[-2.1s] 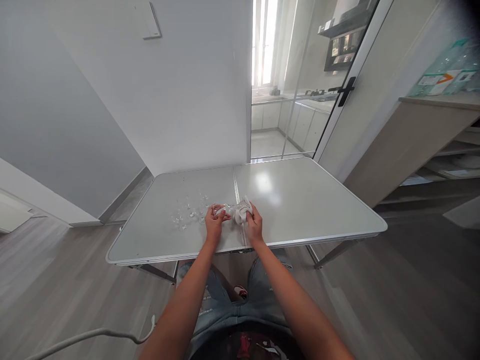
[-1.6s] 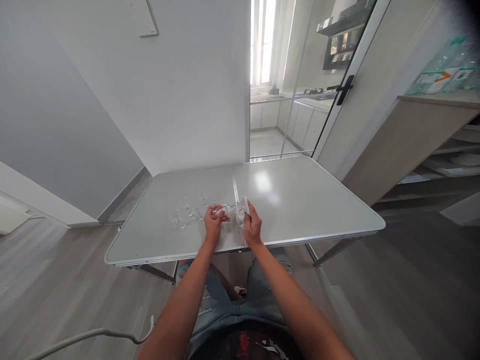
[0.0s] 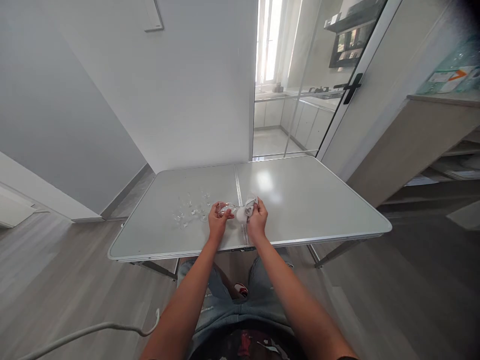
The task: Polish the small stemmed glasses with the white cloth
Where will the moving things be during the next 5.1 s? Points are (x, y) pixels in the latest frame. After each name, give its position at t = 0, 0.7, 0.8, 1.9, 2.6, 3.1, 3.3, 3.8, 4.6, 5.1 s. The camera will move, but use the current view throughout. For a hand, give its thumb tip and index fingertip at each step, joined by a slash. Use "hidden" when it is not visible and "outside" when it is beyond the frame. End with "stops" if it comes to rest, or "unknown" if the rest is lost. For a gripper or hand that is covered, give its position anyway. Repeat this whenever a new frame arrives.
white cloth: (246, 210) (246, 216) (246, 216) (261, 202) (253, 217) (253, 216) (253, 216) (251, 214) (258, 202) (235, 215)
small stemmed glass: (227, 209) (231, 210) (232, 210) (253, 191) stops
small stemmed glass: (201, 211) (201, 211) (201, 211) (201, 211) (201, 211) (201, 211) (201, 211) (230, 210) (229, 212) (230, 217)
right hand: (254, 204)/(251, 196) (241, 215)/(241, 216) (242, 213)/(242, 214) (252, 199)/(256, 195) (253, 219)/(253, 220) (253, 218)/(253, 219) (253, 218)/(253, 219) (262, 202)/(263, 207) (261, 202)/(260, 205) (242, 224)/(229, 209)

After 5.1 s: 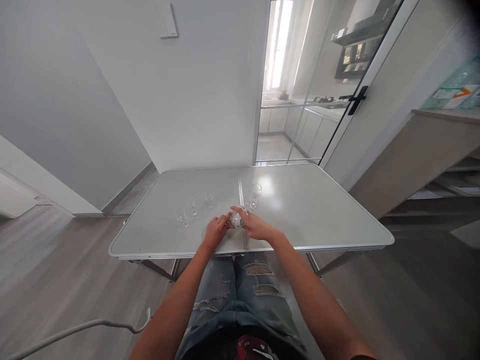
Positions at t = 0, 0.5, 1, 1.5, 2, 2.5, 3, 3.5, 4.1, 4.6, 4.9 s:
white cloth: (239, 218) (236, 215) (237, 217) (236, 214) (236, 214) (256, 208) (242, 218) (242, 218) (243, 219) (241, 218) (243, 223)
right hand: (245, 227)/(233, 212) (237, 220)/(233, 202) (239, 218)/(235, 201) (238, 220)/(237, 201) (238, 219)/(236, 201) (257, 208)/(260, 202) (242, 223)/(243, 215) unknown

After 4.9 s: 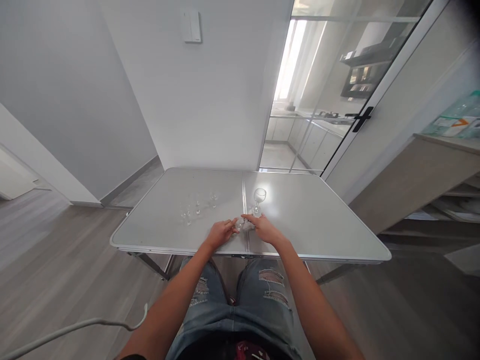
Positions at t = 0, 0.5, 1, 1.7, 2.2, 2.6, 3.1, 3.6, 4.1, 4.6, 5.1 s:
white cloth: (245, 224) (244, 223) (252, 217) (236, 218) (249, 215) (239, 212) (228, 214) (242, 212) (236, 221) (227, 218) (239, 217)
small stemmed glass: (238, 225) (238, 224) (235, 214) (232, 221) (237, 219) (236, 219) (229, 220) (237, 221) (232, 215) (233, 219) (233, 224)
left hand: (235, 229)/(239, 218) (235, 229)/(237, 217) (230, 221)/(229, 210) (228, 224)/(231, 222) (231, 223)/(231, 223) (231, 223)/(230, 225) (228, 224)/(229, 225) (232, 226)/(232, 223) (229, 222)/(229, 221) (227, 231)/(229, 230) (232, 226)/(231, 225)
right hand: (257, 228)/(241, 216) (253, 228)/(243, 215) (261, 218)/(256, 213) (230, 223)/(233, 214) (252, 208)/(248, 208) (245, 208)/(239, 206) (229, 224)/(225, 219) (242, 204)/(239, 207) (241, 217)/(243, 211) (226, 212)/(227, 214) (241, 204)/(240, 210)

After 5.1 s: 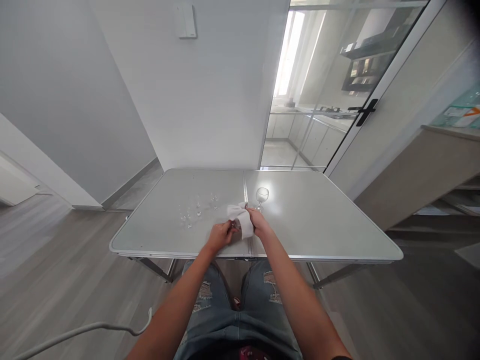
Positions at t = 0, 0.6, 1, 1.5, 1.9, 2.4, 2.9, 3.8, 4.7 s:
white cloth: (241, 219) (240, 224) (238, 227) (235, 216) (231, 226) (240, 219) (238, 222) (234, 224) (231, 222)
small stemmed glass: (235, 226) (233, 217) (234, 219) (238, 225) (236, 222) (233, 217) (230, 220) (222, 217) (222, 217)
left hand: (234, 228)/(234, 227) (230, 222)/(229, 225) (230, 223)/(229, 228) (236, 230)/(235, 233) (230, 227)/(231, 225) (229, 218)/(229, 216) (233, 222)/(232, 221) (229, 220)/(224, 211) (228, 219)/(224, 210)
right hand: (243, 205)/(243, 212) (251, 213)/(243, 208) (244, 213)/(232, 214) (234, 215)/(240, 223) (236, 226)/(227, 227) (242, 219)/(238, 222) (242, 212)/(238, 214) (237, 222)/(233, 217) (234, 225)/(233, 220)

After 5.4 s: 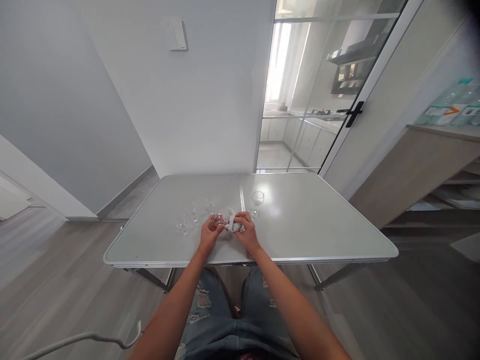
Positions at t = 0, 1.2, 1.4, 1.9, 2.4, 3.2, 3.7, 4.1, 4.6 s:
right hand: (233, 228)/(233, 223) (227, 230)/(229, 227) (227, 231)/(229, 227) (243, 216)/(242, 224) (229, 226)/(229, 223) (232, 224)/(228, 220) (229, 229)/(227, 227) (234, 227)/(227, 221) (238, 222)/(234, 213)

